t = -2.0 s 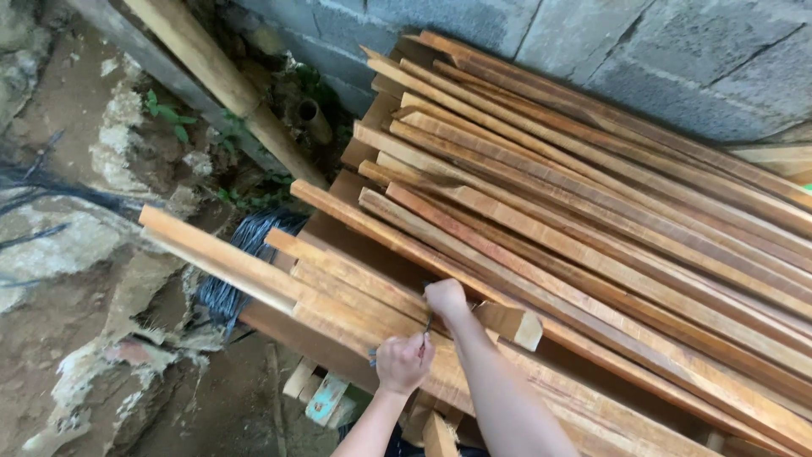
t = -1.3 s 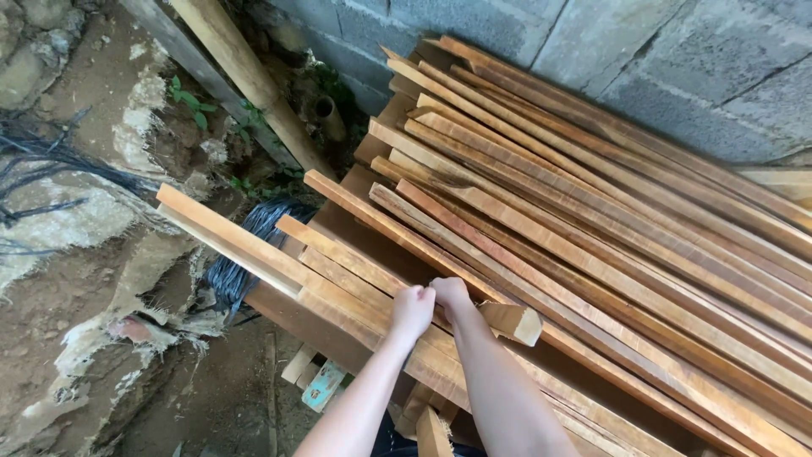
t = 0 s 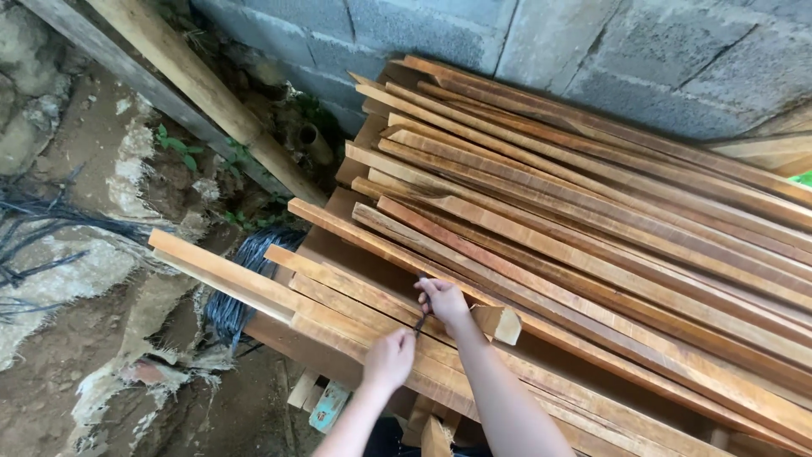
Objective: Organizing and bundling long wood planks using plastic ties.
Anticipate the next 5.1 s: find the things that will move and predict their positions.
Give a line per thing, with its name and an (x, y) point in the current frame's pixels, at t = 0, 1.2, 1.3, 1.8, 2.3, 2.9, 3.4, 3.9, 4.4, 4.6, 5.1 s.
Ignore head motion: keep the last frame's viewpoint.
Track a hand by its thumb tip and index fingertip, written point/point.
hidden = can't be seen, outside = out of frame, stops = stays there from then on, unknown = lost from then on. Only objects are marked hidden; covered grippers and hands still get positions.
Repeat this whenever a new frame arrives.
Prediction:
black plastic tie: (420, 324) (422, 300) (423, 297) (411, 296) (414, 310) (417, 313) (424, 313) (418, 313) (415, 310) (416, 303) (420, 304)
left hand: (412, 332)/(413, 348) (419, 309)/(411, 301) (427, 315)/(419, 305) (419, 312)/(413, 309) (414, 323)/(420, 324) (417, 332)/(418, 331) (420, 336)/(422, 333) (415, 329)/(417, 335) (403, 293)/(410, 301) (414, 269)/(416, 280) (418, 308)/(417, 308)
right hand: (424, 280)/(417, 289) (424, 288)/(418, 296) (424, 287)/(418, 295) (429, 305)/(432, 287) (426, 292)/(424, 304) (423, 302)/(428, 310) (425, 303)/(429, 302) (429, 281)/(423, 288) (418, 288)/(418, 295) (415, 303)/(414, 303) (421, 295)/(417, 303)

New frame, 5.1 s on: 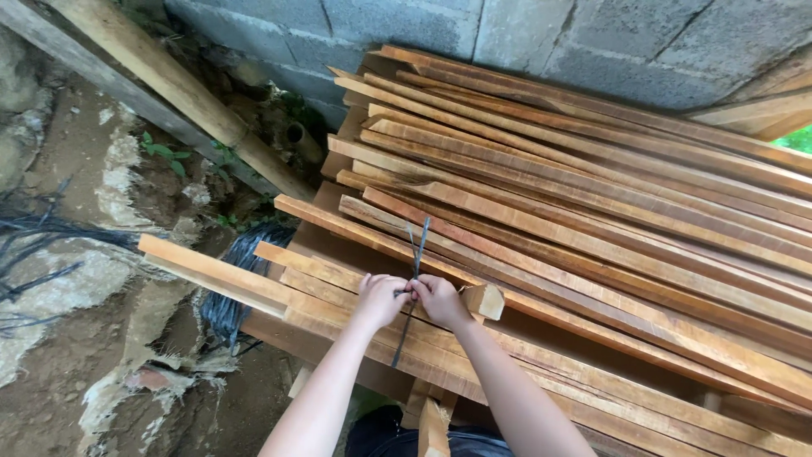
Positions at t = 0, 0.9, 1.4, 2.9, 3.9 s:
right hand: (411, 283)/(408, 291) (415, 282)/(411, 291) (416, 292)/(415, 286) (416, 311)/(415, 304) (412, 285)/(415, 287)

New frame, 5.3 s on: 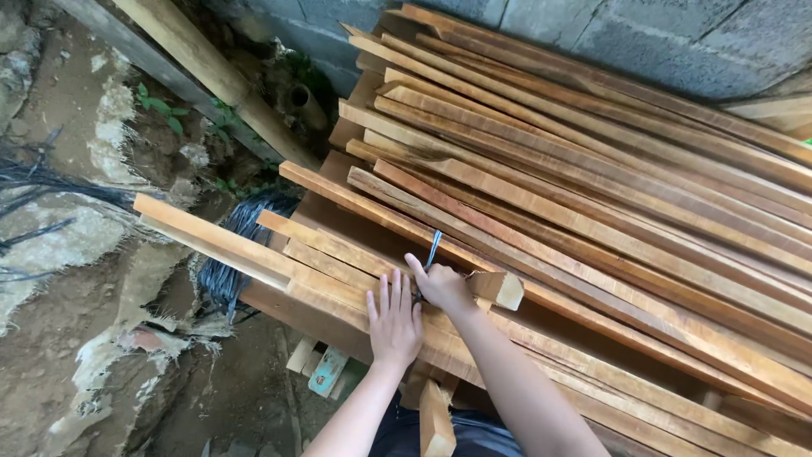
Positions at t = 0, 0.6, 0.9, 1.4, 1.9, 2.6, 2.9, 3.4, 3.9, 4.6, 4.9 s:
black plastic tie: (421, 287) (419, 281) (426, 283) (429, 271) (427, 272) (426, 270) (430, 266) (422, 275) (412, 300) stops
left hand: (417, 306)/(402, 275) (421, 310)/(401, 274) (418, 296)/(411, 279) (426, 280)/(423, 282) (424, 281)/(420, 282) (431, 284)/(426, 279) (432, 279)/(428, 279) (427, 286)/(416, 271) (355, 306)/(357, 320) (360, 303)/(346, 324) (401, 321)/(356, 294)
right hand: (410, 257)/(427, 280) (404, 262)/(425, 272) (431, 267)/(434, 261) (435, 274)/(435, 266) (434, 275)/(435, 262) (426, 270)/(429, 267) (430, 254)/(424, 261) (420, 253)/(422, 257) (390, 275)/(424, 275) (394, 288)/(418, 249) (416, 361)/(445, 305)

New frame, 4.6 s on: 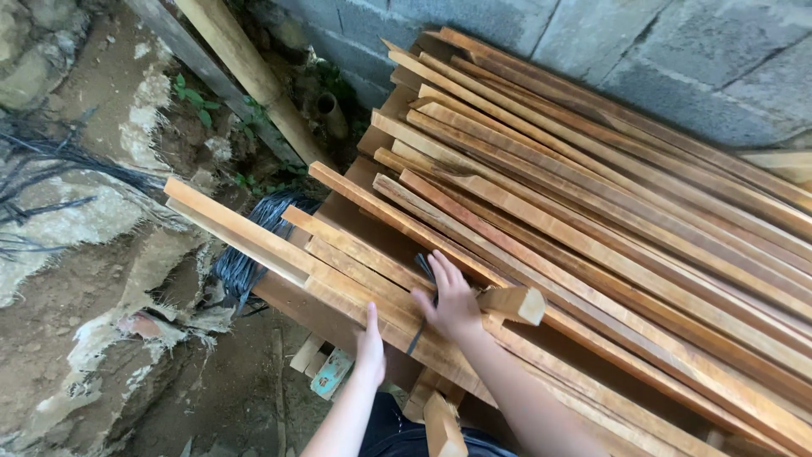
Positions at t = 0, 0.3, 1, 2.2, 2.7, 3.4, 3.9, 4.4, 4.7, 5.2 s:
black plastic tie: hidden hidden hidden hidden (315, 298) (515, 343) (526, 359) (592, 387) (655, 422) (683, 455)
bundle of long wood planks: (533, 394) (530, 389) (521, 381) (529, 386) stops
left hand: (371, 305)/(353, 326) (411, 327)/(370, 296) (382, 331)/(366, 294) (250, 290)/(255, 279) (265, 296)/(272, 287) (446, 358)/(441, 307) (447, 364)/(442, 311) (542, 424)/(536, 367) outside/(652, 422) outside/(649, 419)
right hand: (409, 293)/(435, 257) (424, 367)/(457, 313) (412, 328)/(435, 294) (279, 278)/(289, 277) (333, 317)/(339, 317) (550, 394)/(556, 382) (549, 410)/(557, 394) (614, 441)/(617, 421) outside/(685, 455) outside

